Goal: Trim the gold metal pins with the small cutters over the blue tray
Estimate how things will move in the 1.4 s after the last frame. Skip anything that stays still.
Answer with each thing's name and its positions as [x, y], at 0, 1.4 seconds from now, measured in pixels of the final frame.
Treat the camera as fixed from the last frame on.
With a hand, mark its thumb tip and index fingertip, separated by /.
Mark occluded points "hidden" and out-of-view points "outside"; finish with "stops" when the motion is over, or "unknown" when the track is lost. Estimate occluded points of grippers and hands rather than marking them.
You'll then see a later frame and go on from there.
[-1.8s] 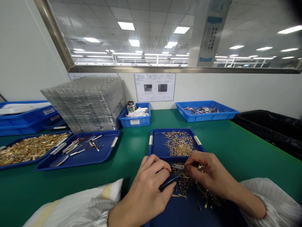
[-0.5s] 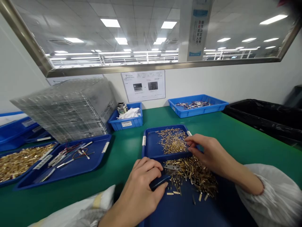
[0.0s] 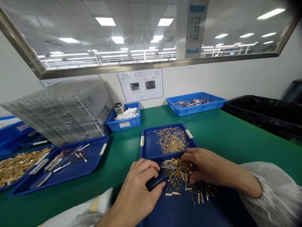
right hand: [192, 181]/[186, 168] [182, 164]/[180, 172]

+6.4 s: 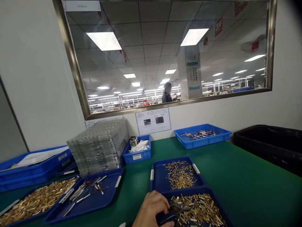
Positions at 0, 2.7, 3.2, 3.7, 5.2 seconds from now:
small blue-handled cutters: [170, 211] [181, 157] [171, 191] [166, 196] [169, 204]
left hand: [170, 224]/[166, 221] [179, 164]/[177, 162] [171, 196]/[168, 199] [168, 202]/[166, 205] [170, 210]/[169, 215]

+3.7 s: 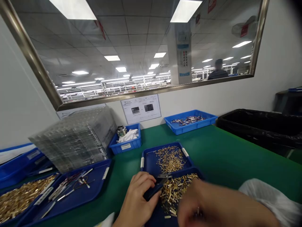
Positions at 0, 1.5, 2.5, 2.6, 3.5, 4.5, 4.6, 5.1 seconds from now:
small blue-handled cutters: [156, 183] [159, 190] [159, 192] [159, 191] [162, 197] [156, 187] stops
gold metal pin: hidden [172, 177] [172, 183] [172, 182] [175, 191] hidden hidden hidden
left hand: [158, 189]/[156, 192] [160, 196]/[159, 200] [161, 198]/[161, 201] [161, 196]/[161, 200] [163, 205]/[163, 210] [156, 193]/[154, 197] stops

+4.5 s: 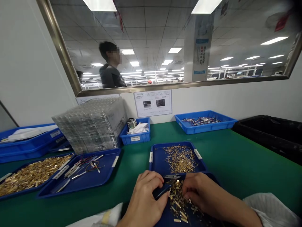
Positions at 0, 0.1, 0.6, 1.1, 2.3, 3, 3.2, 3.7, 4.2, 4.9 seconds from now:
small blue-handled cutters: [165, 183] [165, 183] [164, 184] [167, 188] [169, 189] [170, 187] [170, 188] [172, 195] [169, 188] [170, 192]
gold metal pin: hidden hidden hidden [182, 181] [182, 183] [186, 181] [186, 181] [186, 192] [192, 160] hidden
left hand: [165, 190]/[162, 194] [164, 191]/[162, 194] [163, 191]/[162, 194] [165, 198]/[164, 199] [168, 197]/[168, 200] [171, 195]/[173, 197] [171, 197]/[170, 200] [173, 203]/[175, 206] [169, 196]/[168, 199] [171, 200]/[170, 203]
right hand: [191, 196]/[189, 202] [192, 194]/[189, 201] [192, 188]/[188, 192] [187, 181]/[184, 184] [186, 178]/[184, 187] [190, 179]/[193, 185] [190, 180]/[192, 185] [193, 192]/[192, 196] [197, 165]/[193, 169] [193, 181]/[192, 188]

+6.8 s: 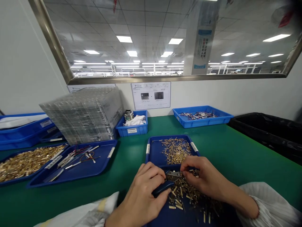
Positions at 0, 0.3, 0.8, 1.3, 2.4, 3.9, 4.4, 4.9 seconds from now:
small blue-handled cutters: [166, 180] [168, 183] [169, 184] [156, 167] [164, 179] hidden hidden hidden
gold metal pin: [181, 173] [181, 177] [181, 180] hidden hidden hidden hidden hidden
left hand: [167, 186]/[166, 189] [168, 189]/[168, 193] [169, 192]/[168, 197] [156, 172]/[155, 175] [164, 186]/[163, 189] unknown
right hand: [188, 173]/[184, 177] [188, 178]/[186, 181] [185, 180]/[185, 185] [177, 203]/[166, 178] [182, 170]/[179, 177] [185, 172]/[181, 175] unknown

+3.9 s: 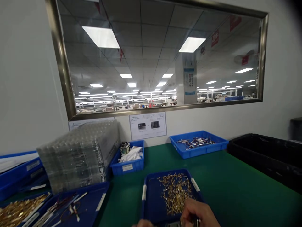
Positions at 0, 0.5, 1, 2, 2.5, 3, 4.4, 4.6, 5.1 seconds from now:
gold metal pin: hidden hidden [181, 225] [181, 224] [181, 225] outside outside stops

